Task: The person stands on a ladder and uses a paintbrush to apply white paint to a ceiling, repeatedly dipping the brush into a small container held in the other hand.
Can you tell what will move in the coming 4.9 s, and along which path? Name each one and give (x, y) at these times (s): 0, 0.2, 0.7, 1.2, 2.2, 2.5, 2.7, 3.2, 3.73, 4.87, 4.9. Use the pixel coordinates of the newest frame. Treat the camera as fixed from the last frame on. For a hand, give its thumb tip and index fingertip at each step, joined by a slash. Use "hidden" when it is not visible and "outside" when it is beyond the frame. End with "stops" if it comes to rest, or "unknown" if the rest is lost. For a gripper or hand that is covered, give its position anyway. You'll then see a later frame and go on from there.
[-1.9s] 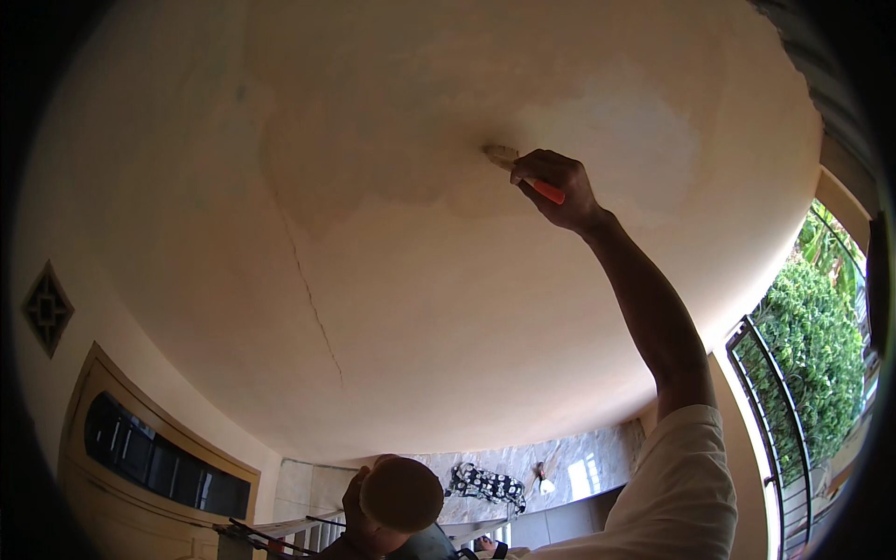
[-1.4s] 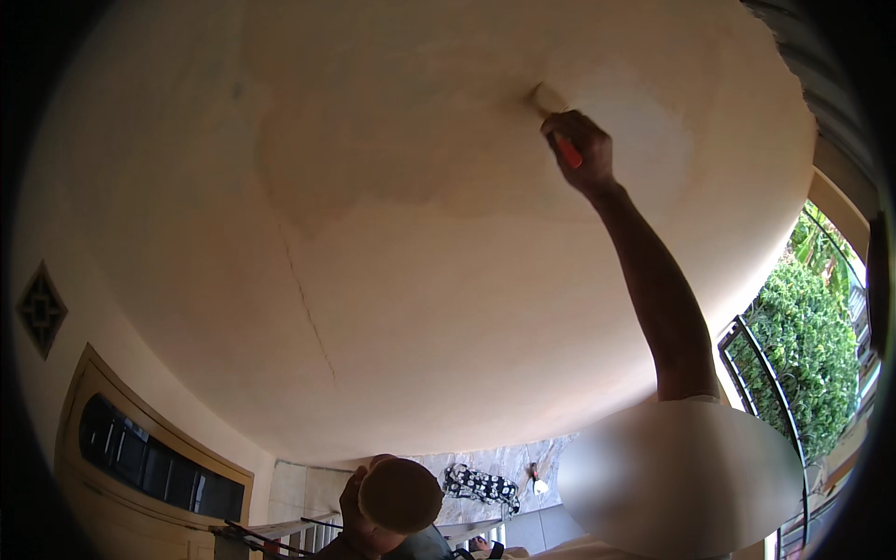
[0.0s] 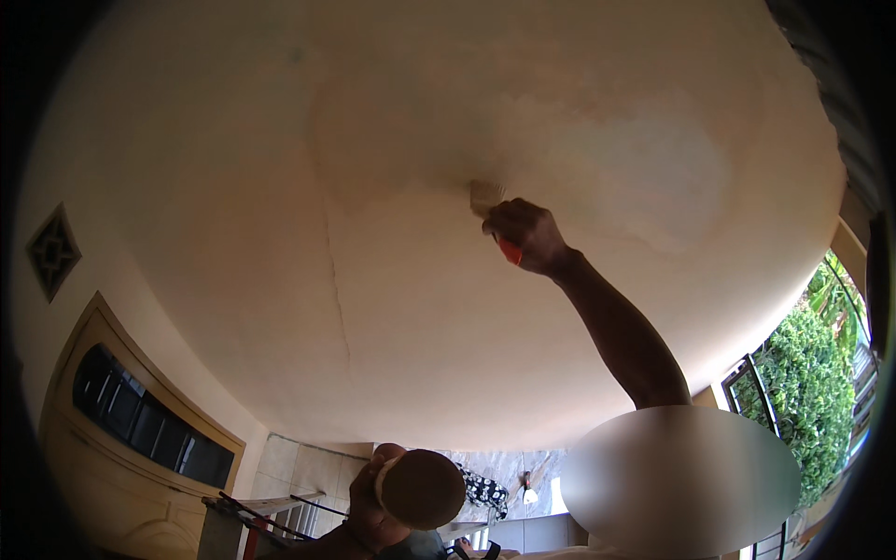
paintbrush with red-tipped handle: (496, 223) (536, 144) (553, 123) (651, 90) (595, 139) (599, 92) (620, 103) (616, 116) (665, 106) (517, 394) (519, 410)
small cylindrical paint container: (420, 489) (418, 490) (427, 493) (420, 495) (426, 491) (416, 491) (404, 489) (422, 486) (418, 488) (388, 486) (383, 486)
left hand: (376, 456)/(406, 459) (375, 458)/(405, 461) (379, 461)/(403, 463) (372, 460)/(409, 461) (379, 457)/(413, 459) (375, 460)/(417, 458) (378, 462)/(415, 462) (376, 452)/(416, 450) (372, 455)/(411, 454) (378, 476)/(408, 462) (371, 473)/(404, 461)
right hand: (505, 221)/(499, 222) (534, 151)/(536, 148) (546, 130)/(539, 128) (639, 88)/(639, 85) (594, 143)/(589, 142) (586, 93)/(591, 90) (616, 103)/(622, 101) (614, 121)/(612, 120) (659, 105)/(657, 104) (507, 393)/(513, 392) (510, 408)/(517, 407)

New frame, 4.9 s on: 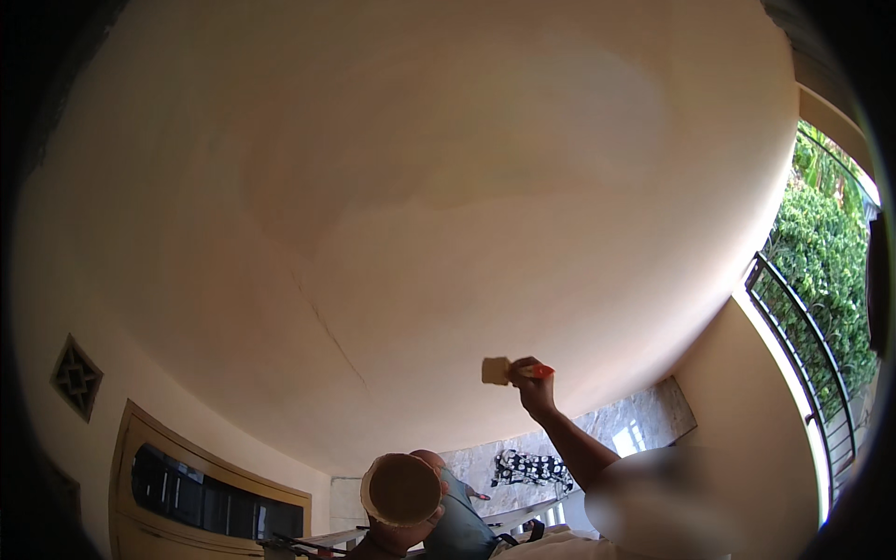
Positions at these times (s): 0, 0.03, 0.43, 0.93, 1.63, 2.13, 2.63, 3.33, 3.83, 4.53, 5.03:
paintbrush with red-tipped handle: (517, 371) (525, 385) (572, 440) (551, 110) (530, 127) (466, 260) (562, 405) (459, 454) (416, 462) (431, 450) (459, 445)
small cylindrical paint container: (400, 490) (397, 491) (375, 493) (390, 489) (389, 496) (404, 493) (425, 487) (435, 487) stops
left hand: (388, 483)/(415, 464) (382, 482)/(411, 464) (366, 477)/(397, 464) (372, 476)/(405, 463) (373, 481)/(405, 466) (436, 501)/(427, 472) (382, 473)/(405, 470) (383, 471)/(408, 464) (385, 468)/(411, 465) (386, 468)/(424, 459) (391, 472)/(428, 460)
right hand: (506, 374)/(512, 370) (516, 387)/(524, 383) (572, 432)/(578, 433) (546, 111)/(548, 105) (526, 128)/(526, 120) (469, 266)/(462, 261) (567, 395)/(568, 397) (482, 466)/(471, 421) (404, 484)/(392, 459) (422, 467)/(414, 438) (455, 458)/(463, 422)

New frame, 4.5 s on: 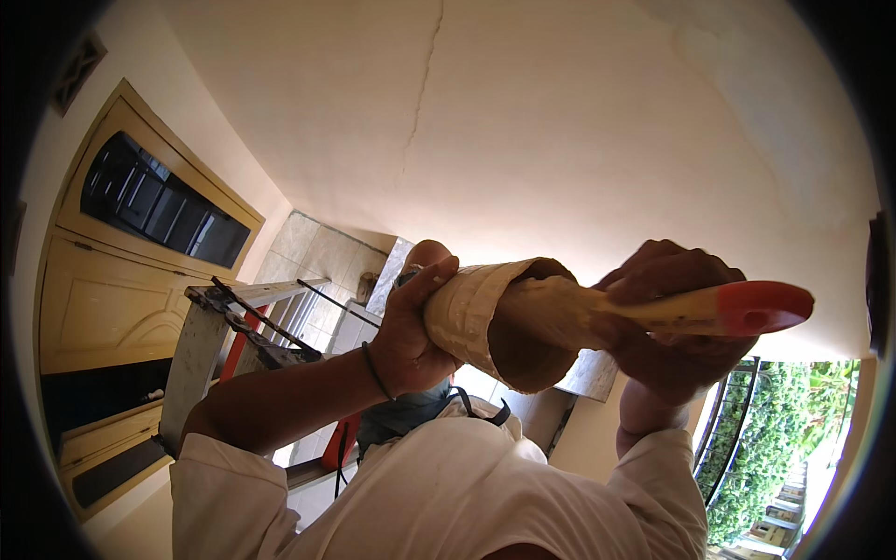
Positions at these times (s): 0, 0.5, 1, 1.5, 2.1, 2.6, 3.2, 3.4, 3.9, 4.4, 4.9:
paintbrush with red-tipped handle: (644, 314) (655, 324) (627, 294) (555, 286) outside (576, 15) (662, 86) (643, 50) (705, 88) (533, 31) outside
small cylindrical paint container: (498, 322) (497, 315) (489, 307) (484, 299) (505, 313) (511, 318) (499, 323) (498, 324) (491, 325) (480, 315) (505, 324)
left hand: (443, 255)/(495, 272) (446, 263)/(496, 275) (445, 256)/(465, 270) (434, 252)/(462, 263) (447, 261)/(497, 272) (443, 265)/(499, 277) (434, 268)/(494, 281) (439, 273)/(494, 281) (427, 265)/(490, 278) (422, 259)/(484, 272) (444, 268)/(495, 279)
right hand: (589, 319)/(637, 281) (635, 336)/(681, 301) (637, 284)/(655, 276) (586, 265)/(570, 259) outside (554, 5)/(566, 5) (655, 77)/(664, 77) (624, 43)/(628, 35) (694, 80)/(701, 81) (541, 31)/(539, 24) (634, 9)/outside

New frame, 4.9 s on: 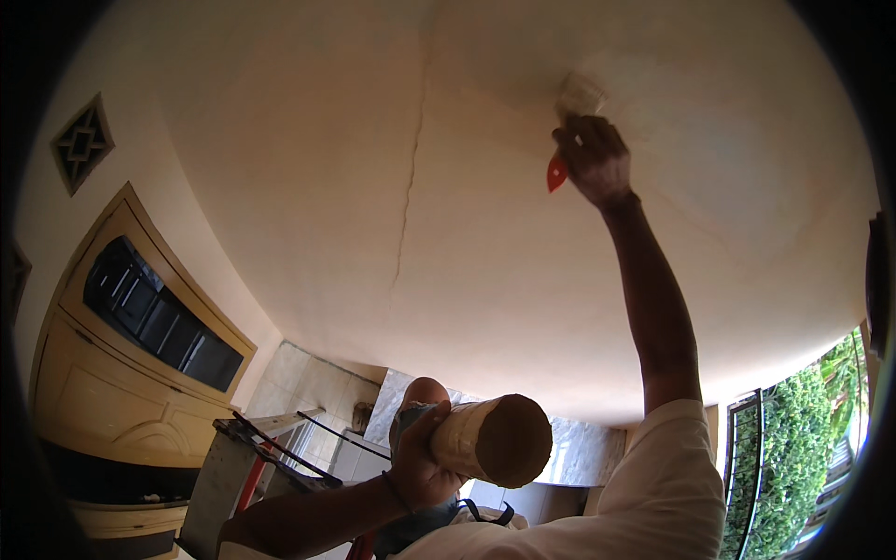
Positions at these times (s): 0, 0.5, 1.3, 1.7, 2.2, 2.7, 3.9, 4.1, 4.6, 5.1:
paintbrush with red-tipped handle: (571, 132) (684, 83) (531, 34) (502, 12) (423, 115) (488, 39) outside outside (669, 79) (547, 178)
right hand: (568, 145)/(562, 136) (672, 85)/(674, 77) (515, 46)/(513, 39) (490, 19)/(492, 7) (437, 116)/(428, 111) (492, 56)/(477, 47) outside (571, 9)/outside (659, 77)/(660, 70) (559, 179)/(555, 175)

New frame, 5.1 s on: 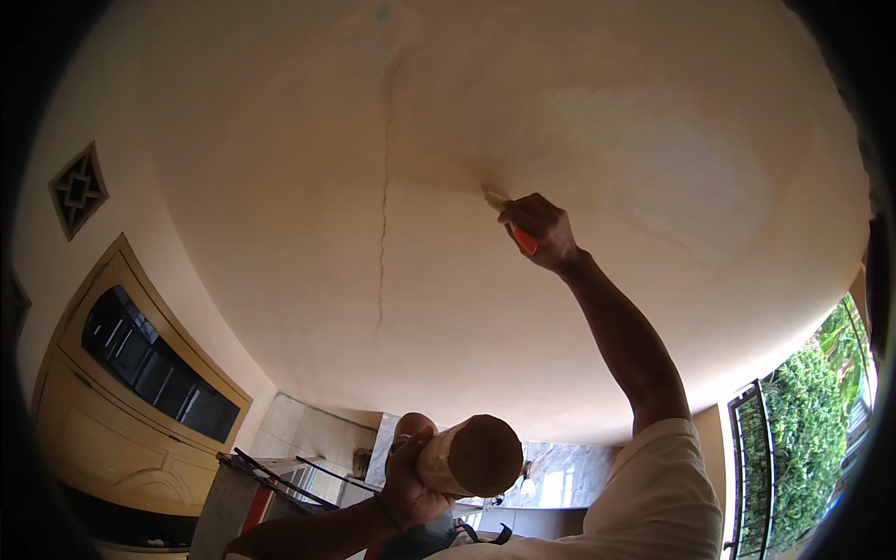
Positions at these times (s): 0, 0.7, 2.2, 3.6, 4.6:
paintbrush with red-tipped handle: (510, 218) (506, 145) (611, 169) outside outside
small cylindrical paint container: (472, 456) (460, 456) (450, 446) (453, 431) (471, 440)
left hand: (429, 428)/(449, 432) (421, 429)/(444, 428) (423, 445)/(449, 432) (422, 431)/(454, 425) (435, 446)/(460, 435)
right hand: (520, 218)/(516, 214) (505, 143)/(506, 136) (605, 173)/(608, 168) outside outside

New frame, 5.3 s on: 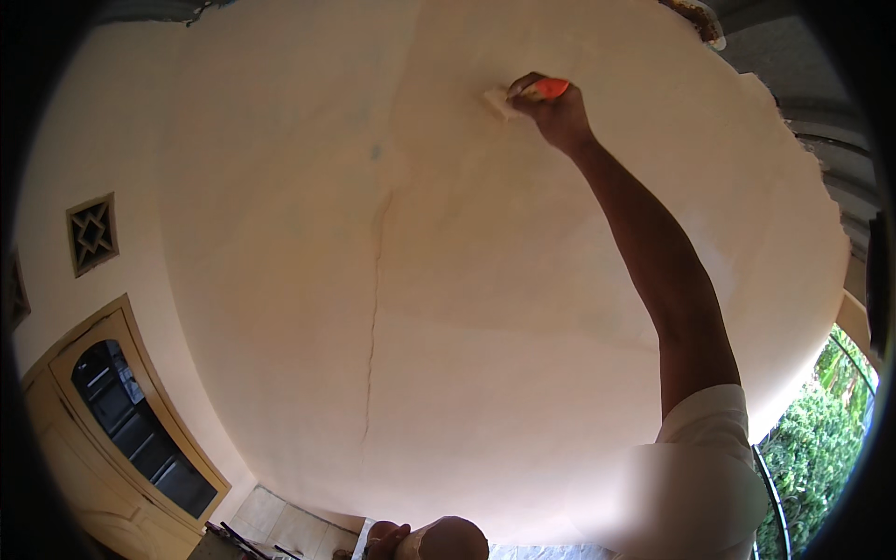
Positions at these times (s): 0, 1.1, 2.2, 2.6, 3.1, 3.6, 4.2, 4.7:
paintbrush with red-tipped handle: (524, 95) (631, 141) (582, 92) (502, 144) (488, 186) (657, 126) (610, 36) (493, 66)
left hand: (397, 528)/(430, 528) (413, 551)/(428, 539) (414, 542)/(441, 534) (393, 526)/(424, 525) (401, 525)/(437, 528) (413, 537)/(442, 531) (410, 541)/(432, 535) (403, 540)/(427, 529)
right hand: (512, 104)/(513, 98) (628, 138)/(630, 134) (582, 98)/(576, 93) (497, 143)/(498, 134) (488, 206)/(480, 201) (649, 126)/(650, 120) (606, 34)/(614, 35) (481, 65)/(483, 59)

